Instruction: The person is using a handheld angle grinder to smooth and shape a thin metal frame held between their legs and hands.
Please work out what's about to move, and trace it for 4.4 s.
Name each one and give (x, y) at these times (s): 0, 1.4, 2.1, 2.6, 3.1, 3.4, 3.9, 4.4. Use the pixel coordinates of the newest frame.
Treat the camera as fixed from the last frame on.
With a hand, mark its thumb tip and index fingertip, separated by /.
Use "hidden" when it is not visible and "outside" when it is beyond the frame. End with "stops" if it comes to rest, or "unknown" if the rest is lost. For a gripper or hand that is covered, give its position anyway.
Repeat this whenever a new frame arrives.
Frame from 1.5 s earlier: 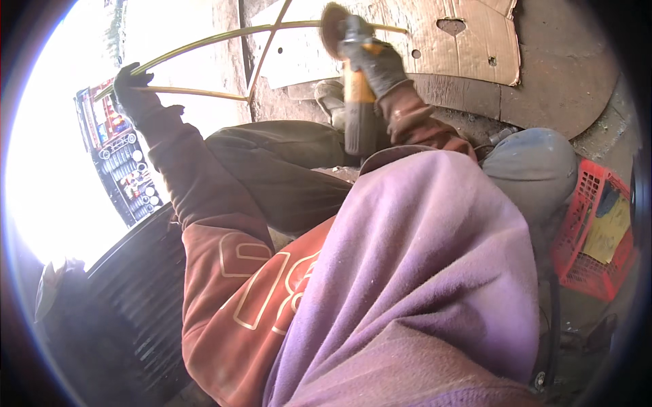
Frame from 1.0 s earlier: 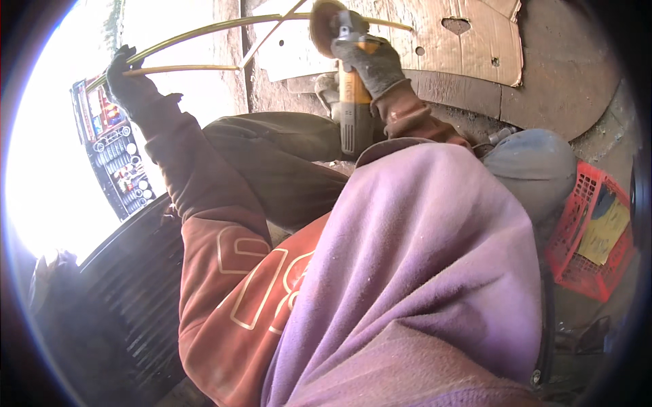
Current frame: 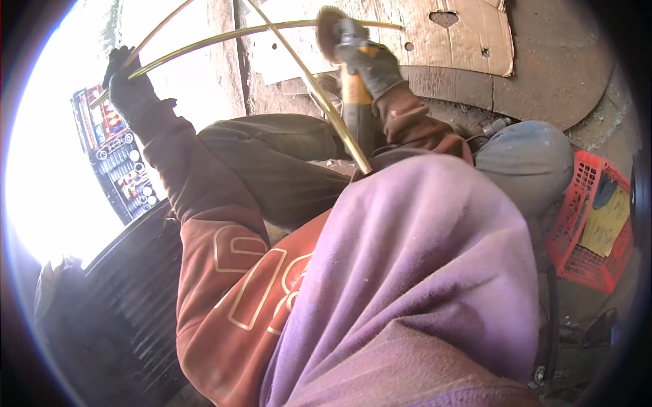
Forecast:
yellow and grey angle grinder: (354, 83) (376, 78) (504, 69) (496, 50) (484, 42) (478, 45) (451, 58) (332, 80)
thin brass rod frame: (271, 26) (276, 26) (318, 17) (229, 24) (217, 31) (247, 11) (260, 9) (259, 21)
left hand: (124, 70)/(118, 59) (104, 57)/(113, 39) outside unknown
right hand: (340, 51)/(349, 59) (363, 47)/(367, 50) (520, 26)/(493, 27) (511, 11)/(496, 7) (496, 5)/(480, 7) outside/(472, 0) (434, 19)/(437, 17) (312, 54)/(323, 51)

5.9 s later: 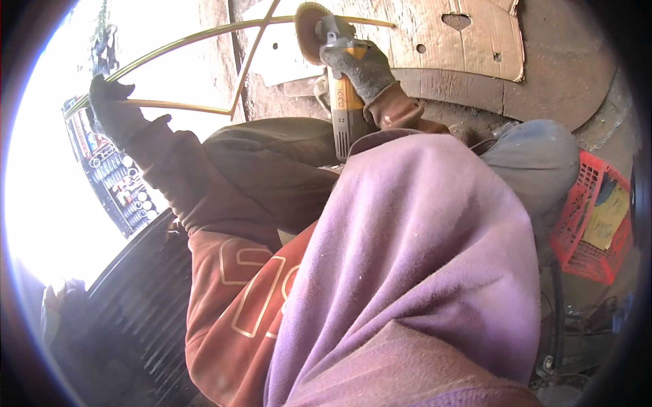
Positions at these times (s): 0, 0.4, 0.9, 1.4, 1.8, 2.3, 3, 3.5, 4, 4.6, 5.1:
yellow and grey angle grinder: (343, 83) (343, 84) (351, 82) (371, 79) (360, 85) (377, 83) (351, 88) (356, 88) (364, 87) (378, 79) (380, 75)
left hand: (104, 81)/(109, 84) (100, 82)/(107, 80) (102, 79)/(105, 71) (99, 81)/(105, 67) (100, 84)/(100, 73) (108, 90)/(103, 80) (90, 83)/(98, 69) (80, 84)/(86, 68) (95, 73)/(98, 64) (92, 76)/(104, 69) (96, 28)/(104, 32)
right hand: (326, 50)/(332, 58) (320, 58)/(330, 57) (333, 54)/(337, 54) (355, 53)/(364, 55) (349, 61)/(357, 60) (367, 52)/(370, 55) (326, 61)/(337, 63) (334, 57)/(342, 61) (346, 55)/(352, 56) (376, 46)/(380, 51) (378, 34)/(377, 35)

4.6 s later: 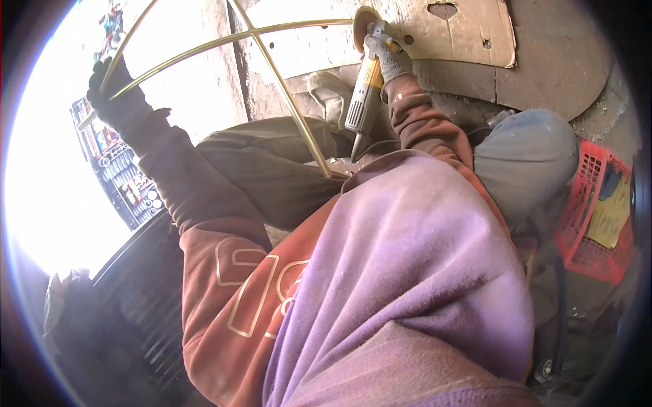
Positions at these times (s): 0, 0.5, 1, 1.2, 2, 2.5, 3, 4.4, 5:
yellow and grey angle grinder: (370, 73) (369, 68) (366, 72) (333, 88) (332, 87) (331, 90) (351, 86) (331, 89) (359, 81)
left hand: (98, 81)/(109, 76) (99, 40)/(107, 42) (95, 87)/(109, 92) (93, 83)/(107, 92) (111, 86)/(127, 77) (116, 94)/(128, 81) (113, 94)/(127, 80) (106, 94)/(115, 80) (116, 92)/(127, 80)
right hand: (365, 41)/(372, 46) (363, 28)/(365, 30) (360, 41)/(363, 45) (314, 57)/(323, 53) (314, 60)/(326, 58) (327, 59)/(336, 59) (347, 55)/(353, 57) (317, 61)/(325, 61) (354, 43)/(356, 45)

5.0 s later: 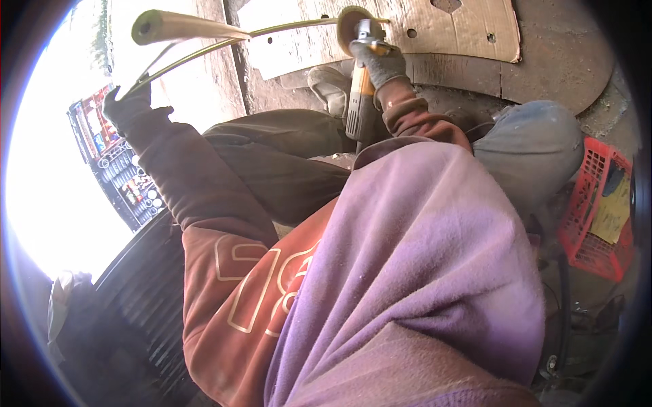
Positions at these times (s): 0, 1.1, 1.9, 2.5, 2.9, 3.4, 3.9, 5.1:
yellow and grey angle grinder: (363, 75) (331, 86) (347, 81) (355, 79) (357, 78) (359, 74) (364, 81) (353, 84)
thin brass rod frame: (249, 36) (247, 37) (248, 33) (248, 24) (249, 19) (257, 15) (253, 19) (251, 25)
left hand: (111, 93)/(121, 80) (109, 97)/(120, 87) (109, 87)/(122, 75) (97, 89)/(106, 73) (92, 95)/(100, 79) (87, 100)/(93, 85) (82, 101)/(87, 85) (103, 97)/(104, 84)
right hand: (357, 37)/(359, 39) (321, 55)/(329, 49) (329, 51)/(336, 48) (342, 47)/(350, 49) (342, 49)/(349, 52) (337, 42)/(343, 43) (348, 50)/(353, 50) (340, 60)/(351, 55)

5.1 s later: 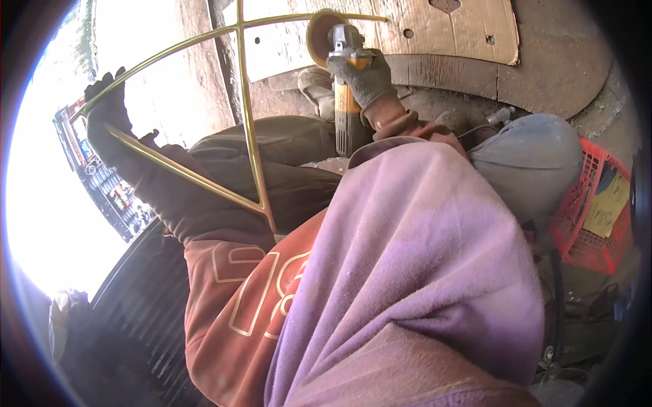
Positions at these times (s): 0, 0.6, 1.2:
yellow and grey angle grinder: (346, 86) (362, 76) (355, 73)
thin brass rod frame: (239, 26) (240, 26) outside
left hand: (85, 112)/(85, 96) (81, 98)/(82, 84) (76, 43)/(78, 34)
right hand: (333, 62)/(344, 56) (353, 43)/(359, 46) (354, 41)/(356, 44)

